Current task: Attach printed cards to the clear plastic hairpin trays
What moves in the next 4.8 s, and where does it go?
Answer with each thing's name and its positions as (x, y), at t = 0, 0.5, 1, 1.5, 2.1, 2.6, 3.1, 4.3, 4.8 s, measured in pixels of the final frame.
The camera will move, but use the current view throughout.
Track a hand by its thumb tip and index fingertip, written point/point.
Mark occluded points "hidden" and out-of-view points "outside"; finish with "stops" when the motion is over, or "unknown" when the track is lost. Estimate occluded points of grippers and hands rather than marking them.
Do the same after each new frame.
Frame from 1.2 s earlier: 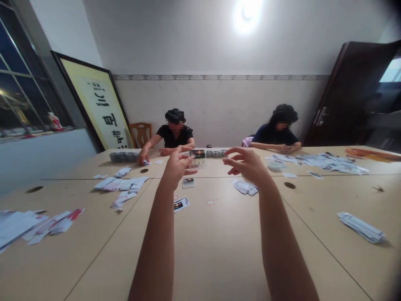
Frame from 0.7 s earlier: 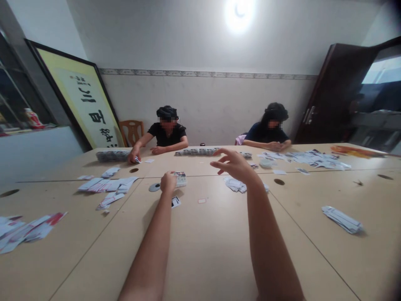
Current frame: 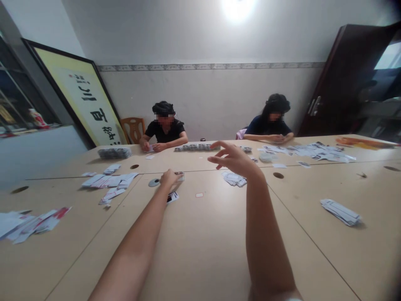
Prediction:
clear plastic hairpin tray: hidden hidden hidden (238, 163) (238, 163) hidden hidden (189, 196) (190, 195)
left hand: (178, 175)/(173, 173) (182, 175)/(176, 172) (157, 168)/(155, 162) (167, 197)/(170, 194) (167, 203)/(169, 198) (166, 200)/(170, 198) (169, 199)/(170, 203) (169, 197)/(174, 193) (175, 197)/(181, 194)
right hand: (206, 158)/(210, 152) (207, 161)/(210, 150) (217, 165)/(215, 149) (244, 150)/(248, 148) (236, 165)/(238, 160) unknown

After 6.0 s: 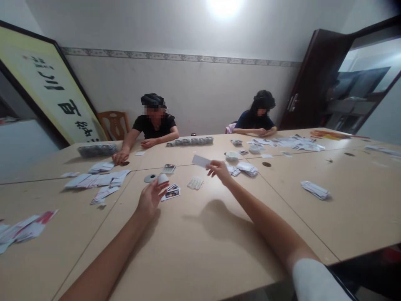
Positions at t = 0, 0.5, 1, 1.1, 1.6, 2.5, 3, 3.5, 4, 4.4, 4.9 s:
clear plastic hairpin tray: (195, 183) (195, 183) (195, 183) (195, 183) (195, 183) (195, 183) (197, 181) (207, 155) (210, 160) (237, 162) (245, 163)
black printed card: (163, 178) (163, 178) (165, 182) (169, 183) (179, 189) (205, 176) (211, 170) (222, 125) (216, 127) (237, 116) (251, 117)
white backing paper: (201, 161) (248, 155) hidden hidden hidden hidden hidden hidden hidden hidden hidden
left hand: (158, 179)/(162, 180) (157, 179)/(165, 179) (159, 179)/(167, 185) (167, 185)/(170, 187) (179, 195)/(182, 195) (184, 187)/(186, 181) (197, 180)/(193, 176) (205, 155)/(202, 158) (215, 144)/(205, 156) (240, 150)/(229, 150) (249, 151)/(237, 153)
right hand: (205, 164)/(205, 165) (251, 151)/(252, 151) (251, 154)/(254, 154) (247, 150)/(249, 150) (182, 189)/(185, 189) (204, 172)/(204, 173) (212, 168)/(212, 168) (219, 131)/(224, 123) (215, 132)/(219, 124) (240, 122)/(239, 115) (253, 122)/(253, 116)

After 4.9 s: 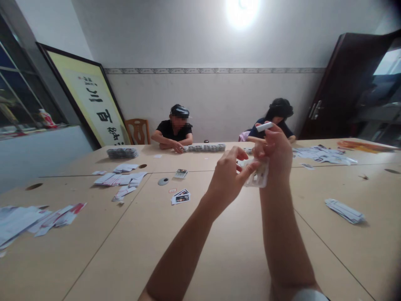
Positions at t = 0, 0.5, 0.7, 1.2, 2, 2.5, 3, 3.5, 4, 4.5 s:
clear plastic hairpin tray: (256, 173) (252, 166) (250, 163) (248, 154) (237, 155) (232, 153) (229, 157) (206, 167) (219, 164) (236, 157)
black printed card: (264, 126) (271, 127) (269, 128) (257, 129) (257, 124) (256, 124) (241, 129) (215, 148) (219, 148) (237, 141)
left hand: (262, 161)/(249, 161) (260, 167)/(258, 167) (255, 166)/(258, 168) (248, 150)/(253, 146) (235, 155)/(241, 150) (233, 154)/(237, 152) (229, 156)/(236, 152) (205, 159)/(208, 168) (203, 160)/(202, 155) (184, 202)/(183, 195)
right hand: (266, 131)/(267, 125) (269, 134)/(277, 126) (267, 135)/(277, 127) (254, 130)/(264, 127) (237, 136)/(264, 119) (234, 138)/(262, 121) (229, 137)/(246, 122) (207, 146)/(216, 143) (223, 141)/(227, 143) (242, 135)/(243, 137)

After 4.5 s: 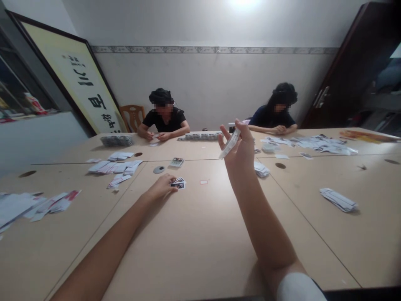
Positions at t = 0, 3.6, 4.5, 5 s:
clear plastic hairpin tray: (230, 145) (223, 145) (212, 146) (212, 147)
black printed card: (232, 127) (231, 126) (221, 130) (225, 127)
small stack of printed cards: (177, 184) (165, 183) stops
left hand: (179, 190)/(178, 183) (199, 159)/(193, 118) (207, 140)/(209, 138) (225, 153)/(220, 143)
right hand: (237, 120)/(239, 124) (232, 120)/(236, 124) (225, 128)/(228, 128) (227, 126)/(231, 127)

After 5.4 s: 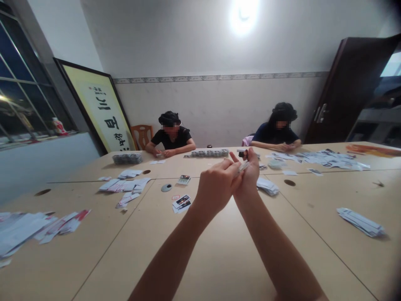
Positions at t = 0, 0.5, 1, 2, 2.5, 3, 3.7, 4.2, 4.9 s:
clear plastic hairpin tray: (242, 167) (245, 172) (230, 173) (219, 161) (219, 163) (220, 167) (224, 169) (224, 170) (233, 171)
black printed card: (243, 154) (246, 148) (241, 139) (237, 147) (228, 157) (227, 162) (231, 162) (231, 163) (245, 133)
left hand: (241, 172)/(241, 165) (245, 168)/(248, 165) (238, 174)/(232, 159) (220, 162)/(216, 151) (220, 156)/(218, 149) (221, 159)/(217, 153) (218, 157)/(215, 157) (217, 155)/(215, 155) (223, 155)/(215, 159)
right hand: (249, 147)/(246, 152) (253, 147)/(255, 146) (244, 145)/(247, 137) (230, 145)/(235, 144) (220, 155)/(225, 155) (225, 156)/(226, 158) (227, 157)/(229, 158) (227, 158)/(230, 159) (235, 152)/(249, 131)

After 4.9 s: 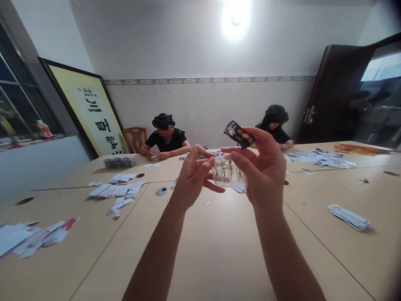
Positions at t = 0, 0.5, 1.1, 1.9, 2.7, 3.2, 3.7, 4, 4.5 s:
black printed card: (239, 135) (242, 135) (246, 134) (249, 135) (252, 135) (255, 136) (256, 137) (248, 141) (242, 142)
left hand: (218, 157)/(210, 161) (217, 161)/(213, 162) (216, 160)/(214, 162) (221, 162)/(219, 151) (222, 160)/(218, 152) (220, 159)/(219, 153) (222, 157)/(220, 152) (216, 157)/(215, 154) (214, 156)/(211, 152)
right hand: (230, 154)/(243, 132) (235, 153)/(246, 132) (239, 151)/(250, 132) (245, 148)/(253, 131) (245, 151)/(258, 132) (248, 152)/(261, 133) (250, 152)/(261, 134) (243, 155)/(256, 138) (235, 158)/(249, 141)

